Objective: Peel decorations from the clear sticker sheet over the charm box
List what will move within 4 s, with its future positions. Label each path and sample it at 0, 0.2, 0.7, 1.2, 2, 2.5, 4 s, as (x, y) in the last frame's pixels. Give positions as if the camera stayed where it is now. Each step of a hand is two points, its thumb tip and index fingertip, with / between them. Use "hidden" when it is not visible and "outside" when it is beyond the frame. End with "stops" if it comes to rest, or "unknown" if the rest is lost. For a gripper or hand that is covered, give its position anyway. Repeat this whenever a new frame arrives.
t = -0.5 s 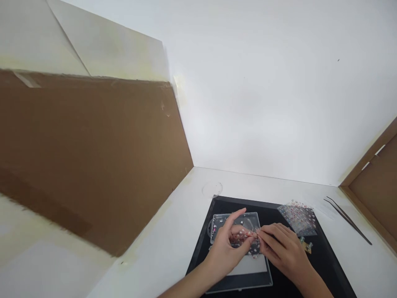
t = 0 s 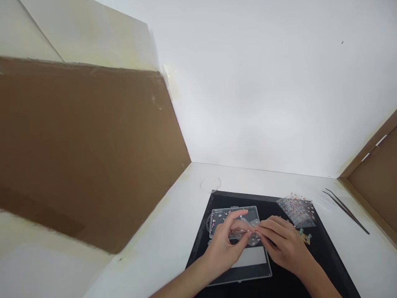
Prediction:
clear sticker sheet with white and pink decorations: (247, 233) (248, 234) (249, 235) (248, 233) (248, 259) (250, 258) (253, 259)
left hand: (250, 231)/(248, 213) (249, 230)/(247, 216) (248, 227)/(250, 217) (251, 232)/(248, 221) (250, 253)/(234, 233) (255, 258)/(247, 246) (255, 257)/(248, 261)
right hand: (261, 230)/(252, 232) (262, 229)/(254, 232) (258, 224)/(255, 234) (261, 230)/(251, 229) (263, 236)/(256, 246) (257, 233)/(257, 242) unknown

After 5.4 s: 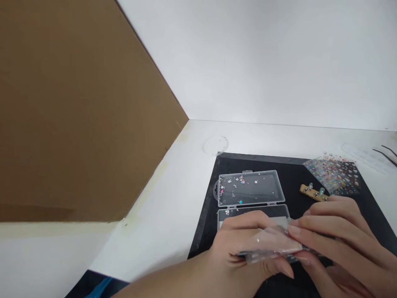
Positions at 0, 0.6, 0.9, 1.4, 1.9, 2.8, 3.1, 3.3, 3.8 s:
clear sticker sheet with white and pink decorations: (273, 247) (275, 237) (273, 236) (267, 234) (272, 236) (268, 217) (257, 196) (250, 183) (269, 178)
left hand: (299, 276)/(304, 253) (284, 239)/(296, 236) (281, 235)/(290, 234) (284, 236)/(276, 233) (279, 234)/(278, 232) (273, 213)/(279, 185) (257, 184)/(249, 163) (249, 173)/(236, 151) (267, 168)/(259, 148)
right hand: (299, 234)/(287, 237) (290, 223)/(282, 222) (290, 223)/(282, 226) (294, 225)/(286, 237) (294, 227)/(286, 236) (300, 201)/(290, 205) (305, 190)/(292, 188) (302, 193)/(290, 188) (327, 206)/(320, 203)

